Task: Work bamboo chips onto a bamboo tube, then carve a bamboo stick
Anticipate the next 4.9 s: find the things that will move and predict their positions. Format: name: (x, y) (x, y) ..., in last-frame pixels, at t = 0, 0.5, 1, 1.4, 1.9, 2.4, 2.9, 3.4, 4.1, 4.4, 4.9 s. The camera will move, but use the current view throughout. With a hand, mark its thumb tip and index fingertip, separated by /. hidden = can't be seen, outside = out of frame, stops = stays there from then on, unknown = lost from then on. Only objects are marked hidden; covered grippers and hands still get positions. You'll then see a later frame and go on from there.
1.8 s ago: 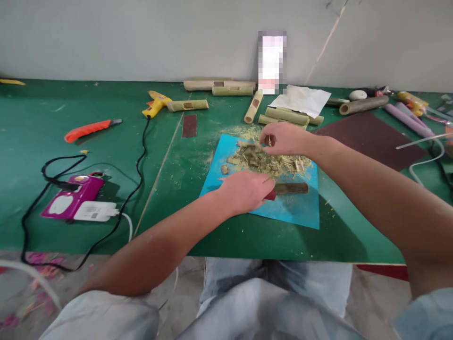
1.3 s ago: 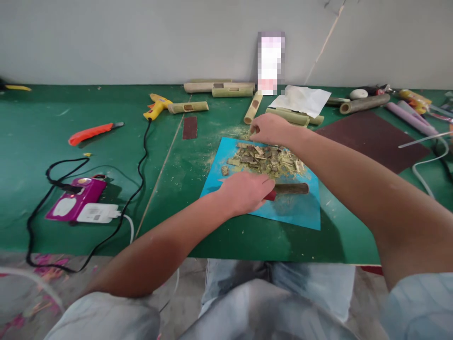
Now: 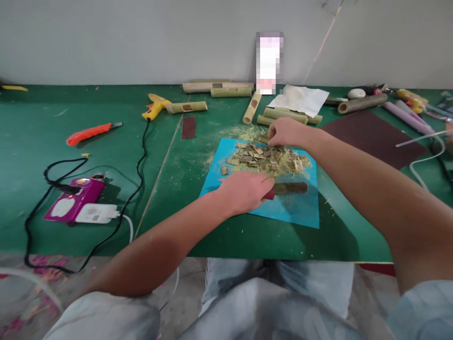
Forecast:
red-handled carving knife: (269, 195) (269, 194) (269, 194) (269, 194) (268, 194) (269, 194) (268, 194) (268, 194) (268, 194) (268, 194) (254, 169)
dark green bamboo stick: (286, 188) (286, 188) (286, 188) (286, 188) (286, 188) (286, 188) (286, 188) (286, 188) (286, 188) (286, 188) (270, 160)
pile of bamboo chips: (264, 159) (264, 159) (264, 159) (264, 159) (264, 159) (264, 159) (264, 159) (265, 159) (264, 168) (270, 162) (270, 162)
left hand: (261, 195)/(265, 188) (260, 195)/(265, 188) (260, 194)/(266, 187) (260, 195)/(265, 188) (260, 195)/(265, 187) (260, 195)/(265, 187) (260, 195)/(265, 187) (262, 196)/(266, 186) (262, 196)/(266, 185) (259, 194)/(265, 187) (250, 170)/(254, 160)

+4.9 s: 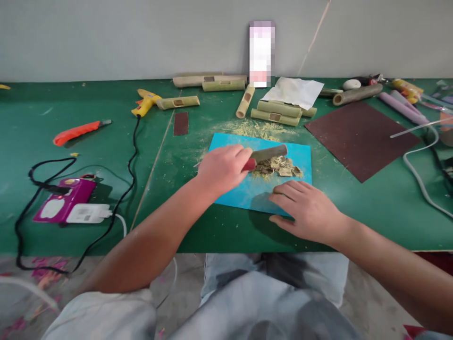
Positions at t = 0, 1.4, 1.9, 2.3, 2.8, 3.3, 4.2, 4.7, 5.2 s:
red-handled carving knife: (248, 164) (253, 171) (260, 188) (211, 163) (227, 151) (226, 152) (231, 156) (246, 167) (254, 169)
dark green bamboo stick: (263, 154) (270, 163) (272, 182) (259, 185) (261, 185) (265, 190) (267, 192) (267, 192) (269, 186)
blue sheet: (258, 176) (258, 167) stops
left hand: (244, 165)/(247, 155) (248, 170)/(253, 161) (256, 184)/(261, 178) (225, 159)/(232, 150) (241, 140)/(234, 147) (240, 140)/(235, 150) (247, 147)/(241, 153) (260, 164)/(258, 163) (266, 178)/(267, 161)
right hand: (274, 212)/(271, 203) (277, 197)/(278, 195) (273, 185)/(276, 183) (274, 190)/(274, 185) (276, 189)/(273, 178) (279, 194)/(281, 190) (302, 185)/(295, 180) (306, 195)/(294, 187) (303, 183)/(295, 174)

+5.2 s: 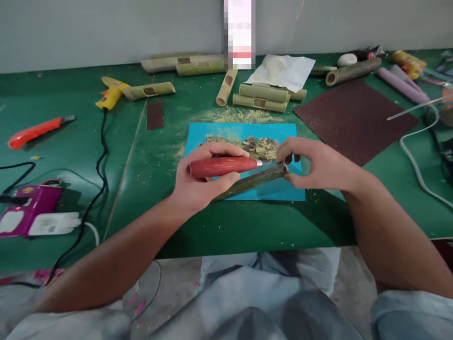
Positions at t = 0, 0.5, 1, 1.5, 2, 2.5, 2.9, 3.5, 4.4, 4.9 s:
red-handled carving knife: (228, 166) (234, 172) (232, 169) (211, 146) (206, 150) (220, 158) stops
dark green bamboo stick: (251, 182) (269, 167) (271, 167) (282, 163) (289, 173) (291, 172) stops
left hand: (242, 175)/(242, 156) (246, 188)/(248, 164) (246, 185)/(246, 158) (228, 159)/(215, 139) (216, 143)/(208, 137) (235, 162)/(226, 154) (237, 165)/(230, 155) (230, 176)/(227, 160) (234, 173)/(232, 156) (237, 159)/(230, 155)
right hand: (288, 176)/(280, 167) (281, 166)/(282, 151) (300, 137)/(291, 124) (264, 157)/(257, 148) (259, 172)/(251, 171) (261, 180)/(260, 172) stops

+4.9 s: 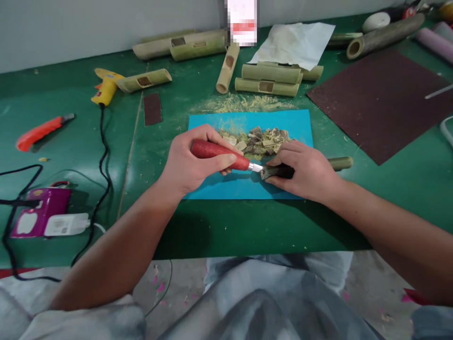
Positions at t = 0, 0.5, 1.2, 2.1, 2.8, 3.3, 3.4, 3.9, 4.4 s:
red-handled carving knife: (224, 156) (225, 179) (270, 120) (264, 104) (238, 154) (231, 176) (232, 176) (241, 177) (233, 179)
left hand: (240, 157)/(233, 151) (247, 180)/(248, 175) (329, 109)/(284, 135) (306, 104)/(294, 97) (255, 157)/(243, 147) (224, 183)/(243, 164) (228, 184)/(242, 164) (233, 186)/(247, 170) (238, 185)/(247, 166)

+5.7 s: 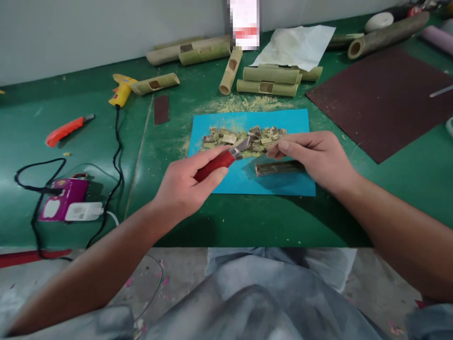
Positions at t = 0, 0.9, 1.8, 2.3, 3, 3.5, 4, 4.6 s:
red-handled carving knife: (221, 161) (216, 155) (256, 144) (253, 145) (250, 144) (247, 142) (224, 129) (221, 153)
left hand: (223, 168)/(227, 149) (233, 151)/(233, 153) (254, 142)/(261, 142) (251, 144)/(257, 148) (250, 146)/(253, 146) (248, 145)/(251, 146) (237, 135)/(233, 143) (227, 159)/(226, 145)
right hand: (275, 143)/(270, 153) (289, 150)/(255, 136) (261, 193)/(259, 125) (257, 197)/(257, 124) (261, 197)/(253, 126) (263, 196)/(250, 128) (301, 127)/(292, 152) (292, 172)/(295, 159)

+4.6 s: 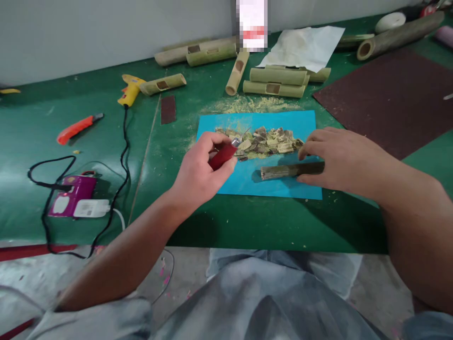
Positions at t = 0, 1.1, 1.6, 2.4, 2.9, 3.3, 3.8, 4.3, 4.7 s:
red-handled carving knife: (226, 154) (223, 180) (226, 177) (238, 169) (231, 166) (242, 162) (227, 164) (216, 128) (227, 133)
dark green bamboo stick: (304, 169) (295, 172) (296, 172) (296, 170) (296, 171) (290, 180) (290, 178) (295, 171) (297, 169)
left hand: (232, 160)/(231, 146) (228, 185)/(234, 170) (228, 180)/(236, 165) (239, 178)/(241, 162) (240, 168)/(243, 168) (239, 170)/(239, 154) (230, 169)/(233, 154) (214, 131)/(213, 122) (219, 125)/(229, 126)
right hand: (297, 174)/(300, 161) (290, 175)/(289, 174) (271, 174)/(278, 169) (270, 170)/(283, 171) (271, 170)/(282, 173) (265, 178)/(274, 177) (265, 178)/(273, 178) (272, 175)/(276, 167) (289, 176)/(296, 170)

